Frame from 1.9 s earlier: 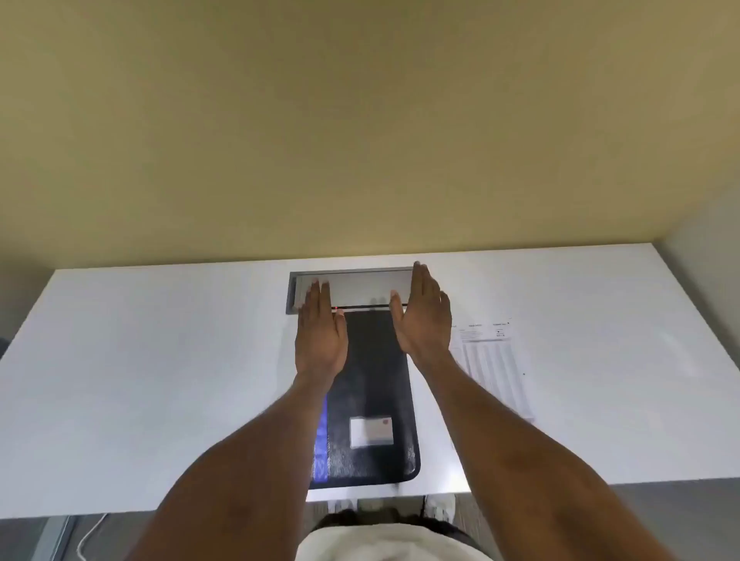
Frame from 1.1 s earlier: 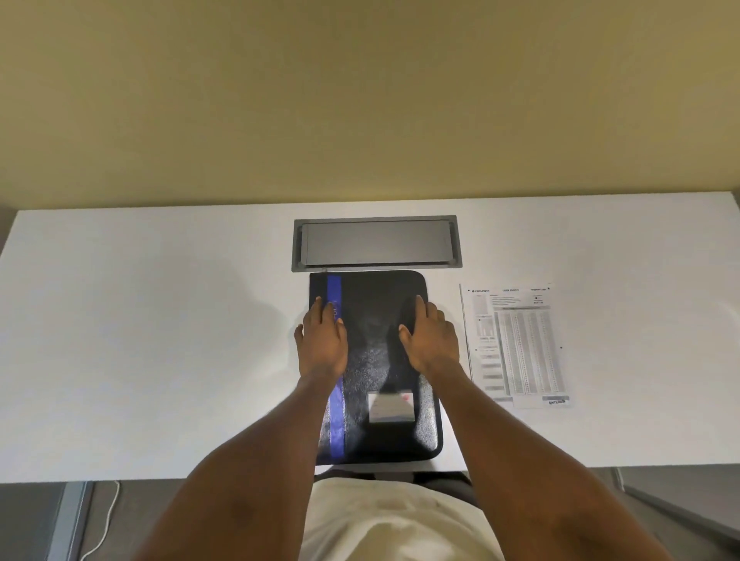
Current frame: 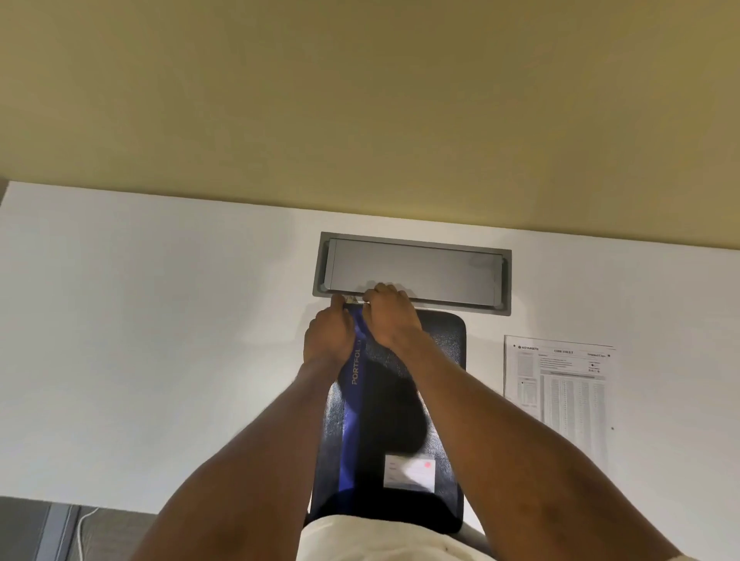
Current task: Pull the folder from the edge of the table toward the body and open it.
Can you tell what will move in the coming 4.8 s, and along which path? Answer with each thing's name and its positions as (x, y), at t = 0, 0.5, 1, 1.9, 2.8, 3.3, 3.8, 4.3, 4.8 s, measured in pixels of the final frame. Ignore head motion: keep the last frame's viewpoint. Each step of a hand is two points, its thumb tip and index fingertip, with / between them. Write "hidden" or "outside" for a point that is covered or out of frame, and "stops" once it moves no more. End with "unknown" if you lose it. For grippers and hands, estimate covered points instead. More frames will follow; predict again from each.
black zip portfolio folder with blue stripe: (391, 414) (395, 416) (394, 416) (393, 411) (392, 410) (390, 407) (388, 402) (390, 397) (391, 395)
left hand: (343, 310)/(346, 309) (348, 307)/(350, 307) (355, 304)/(349, 302) (353, 303)/(335, 302) (358, 308)/(348, 292) (422, 432)/(424, 378) (419, 536)/(429, 459) (424, 532)/(428, 452) (424, 532)/(427, 453)
right hand: (369, 303)/(369, 299) (357, 295)/(357, 296) (364, 301)/(378, 290) (466, 313)/(472, 311) (470, 372)/(469, 375) (479, 385)/(465, 389) (472, 380)/(465, 372) (477, 395)/(471, 389) (479, 448)/(468, 441)

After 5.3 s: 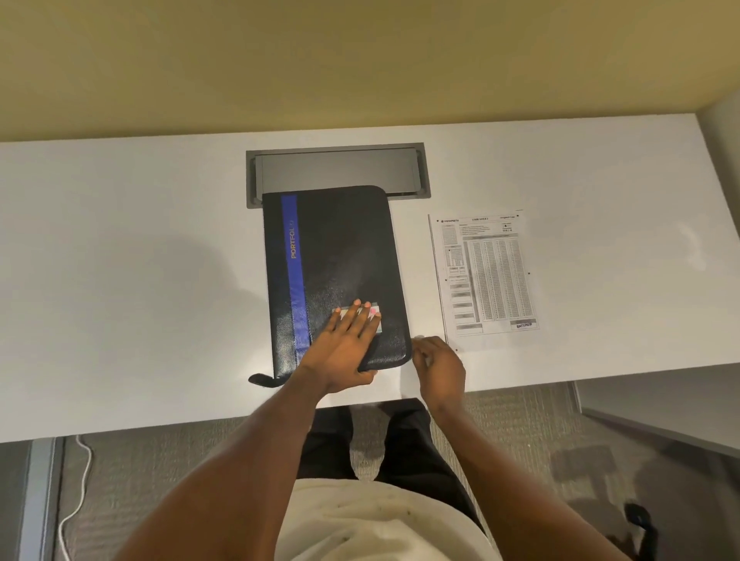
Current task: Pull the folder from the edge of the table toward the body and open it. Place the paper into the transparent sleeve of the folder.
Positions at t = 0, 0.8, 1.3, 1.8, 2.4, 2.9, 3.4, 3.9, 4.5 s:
black zip portfolio folder with blue stripe: (335, 281) (338, 280) (336, 277) (329, 274) (286, 287) (259, 292) stops
left hand: (378, 369)/(375, 312) (374, 370)/(385, 317) (374, 365)/(387, 320) (370, 363)/(374, 311) (247, 239)/(238, 187) (119, 263)/(97, 220) (167, 302)/(141, 286) (176, 313)/(156, 296) (350, 254)/(327, 228)
right hand: (418, 349)/(410, 341) (339, 393)/(338, 393) (314, 394)/(321, 395) (395, 306)/(389, 295) (276, 315)/(277, 286) (322, 341)/(325, 300) (320, 340)/(325, 300) (314, 339)/(321, 296) (411, 270)/(435, 226)

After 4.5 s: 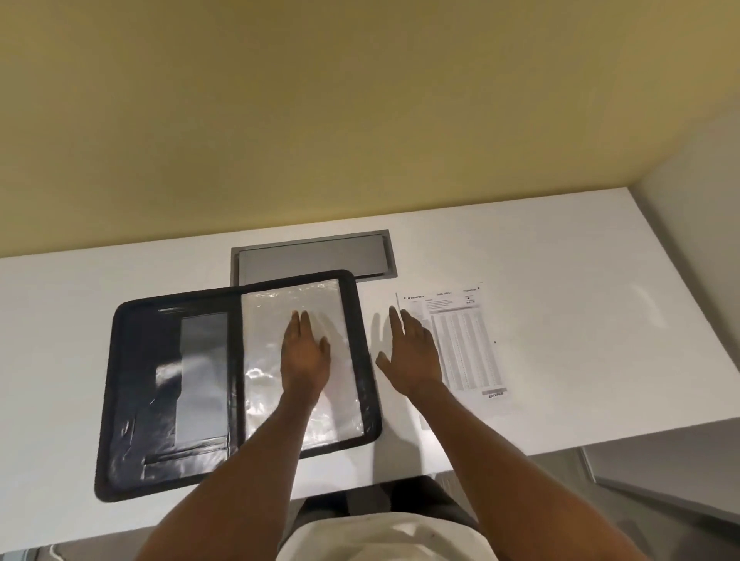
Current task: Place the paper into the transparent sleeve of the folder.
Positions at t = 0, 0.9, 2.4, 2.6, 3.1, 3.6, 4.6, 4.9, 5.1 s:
stack of printed paper sheets: (454, 349) (455, 348) (465, 302) (468, 303) (471, 306) (474, 314) (369, 316) (351, 311) (350, 307)
left hand: (322, 336)/(301, 313) (438, 347)/(415, 336) (446, 294)/(438, 280) (445, 306)/(437, 291) (447, 311)/(436, 296) (453, 320)/(436, 305) (296, 324)/(299, 312) (245, 316)/(233, 285) (245, 323)/(229, 288)
right hand: (378, 349)/(397, 306) (481, 352)/(497, 344) (498, 290)/(490, 285) (504, 299)/(494, 300) (496, 314)/(493, 307) (496, 320)/(493, 312) (395, 309)/(391, 303) (374, 306)/(370, 300) (370, 304)/(369, 303)

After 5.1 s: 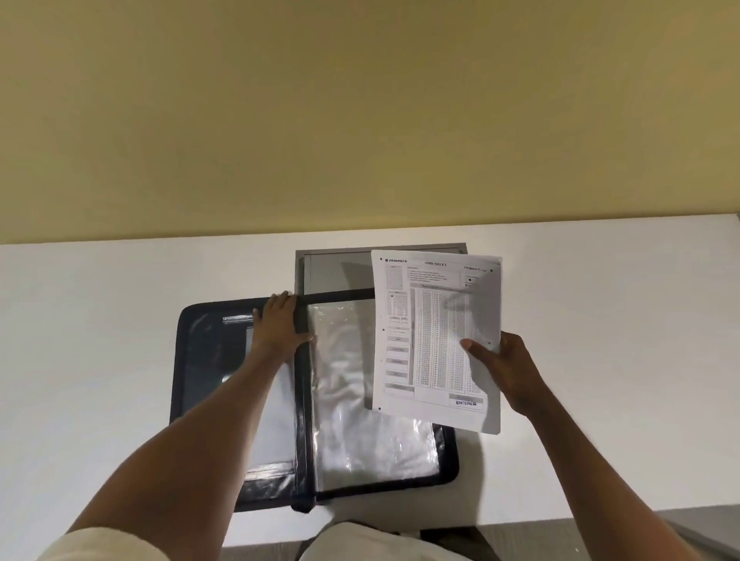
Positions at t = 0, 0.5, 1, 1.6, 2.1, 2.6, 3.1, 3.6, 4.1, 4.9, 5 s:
black zip portfolio folder with blue stripe: (304, 396) (312, 413) (314, 417) (312, 417) (313, 417) (313, 418) (312, 416) stops
stack of printed paper sheets: (437, 339) (426, 336) (431, 325) (427, 311) (430, 298) (391, 243) (343, 255) (339, 263) (333, 260) (338, 268) (339, 267)
left hand: (310, 337)/(294, 296) (317, 350)/(299, 310) (331, 327)/(335, 322) (329, 328)/(330, 328) (342, 335)/(341, 331) (353, 335)/(357, 331) (366, 344)/(368, 337) (386, 335)/(392, 334) (396, 338)/(401, 338) (408, 344)/(409, 340) (408, 340)/(410, 336)
right hand: (466, 341)/(461, 339) (454, 339)/(449, 338) (458, 331)/(454, 329) (454, 318)/(451, 314) (455, 306)/(454, 307) (424, 246)/(429, 258) (374, 247)/(381, 253) (366, 255)/(374, 257) (356, 251)/(356, 246) (359, 259)/(359, 250) (361, 260)/(360, 250)

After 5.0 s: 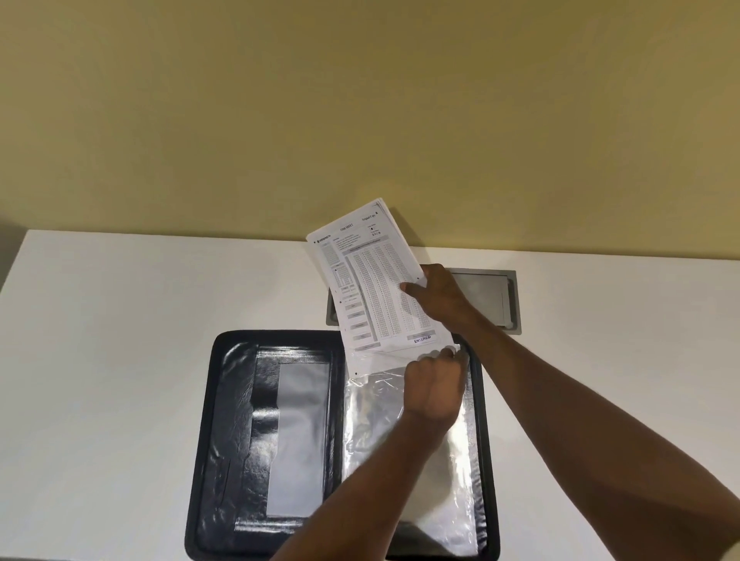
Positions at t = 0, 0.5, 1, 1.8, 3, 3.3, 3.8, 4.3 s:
stack of printed paper sheets: (379, 290) (383, 296) (391, 302) (393, 321) (395, 338) (396, 347) (397, 363) (400, 372)
left hand: (449, 380)/(452, 376) (445, 392)/(450, 387) (462, 365)/(464, 364) (448, 361)/(458, 356) (452, 337)/(452, 344) (454, 337)/(453, 342) (454, 341)/(451, 344) (427, 342)/(428, 346)
right hand: (404, 285)/(403, 273) (408, 296)/(407, 283) (414, 300)/(415, 293) (422, 323)/(422, 315) (445, 323)/(442, 318) (451, 329)/(447, 321) (451, 336)/(448, 329) (443, 311)/(444, 311)

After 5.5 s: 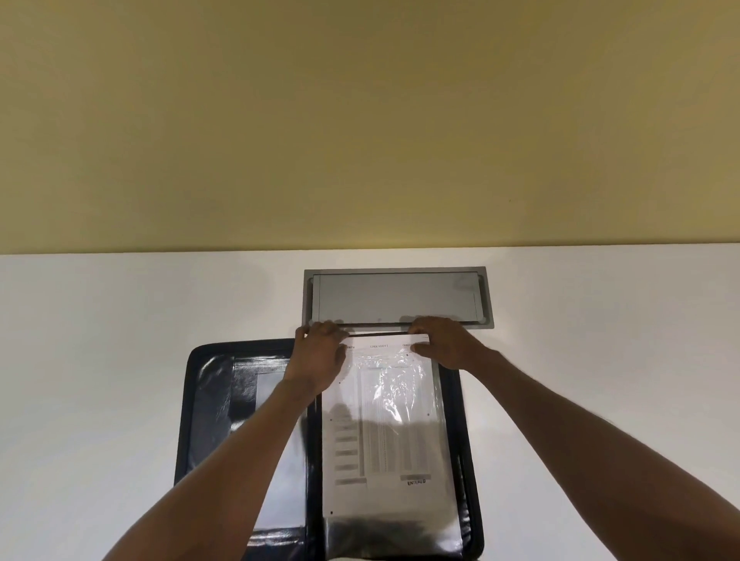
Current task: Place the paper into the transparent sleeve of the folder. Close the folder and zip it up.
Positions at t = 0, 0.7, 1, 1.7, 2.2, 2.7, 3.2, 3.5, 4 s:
black zip portfolio folder with blue stripe: (317, 446) (317, 448) (317, 447) (319, 451) (317, 456) (317, 456) (327, 461) (329, 458) (341, 491)
stack of printed paper sheets: (385, 420) (384, 437) (383, 443) (386, 458) (389, 468) (395, 482) stops
left hand: (341, 346)/(350, 332) (343, 360)/(345, 349) (342, 357)/(344, 354) (334, 347)/(340, 353) (314, 357)/(320, 345) (225, 377)/(202, 358) (201, 375)/(181, 370) (188, 354)/(183, 369) (244, 332)/(250, 311)
right hand: (410, 350)/(412, 338) (419, 363)/(415, 344) (429, 359)/(423, 351) (432, 356)/(425, 343) (349, 457)/(344, 416) (413, 506)/(428, 465) (440, 509)/(455, 469) (446, 507)/(464, 468) outside/(328, 500)

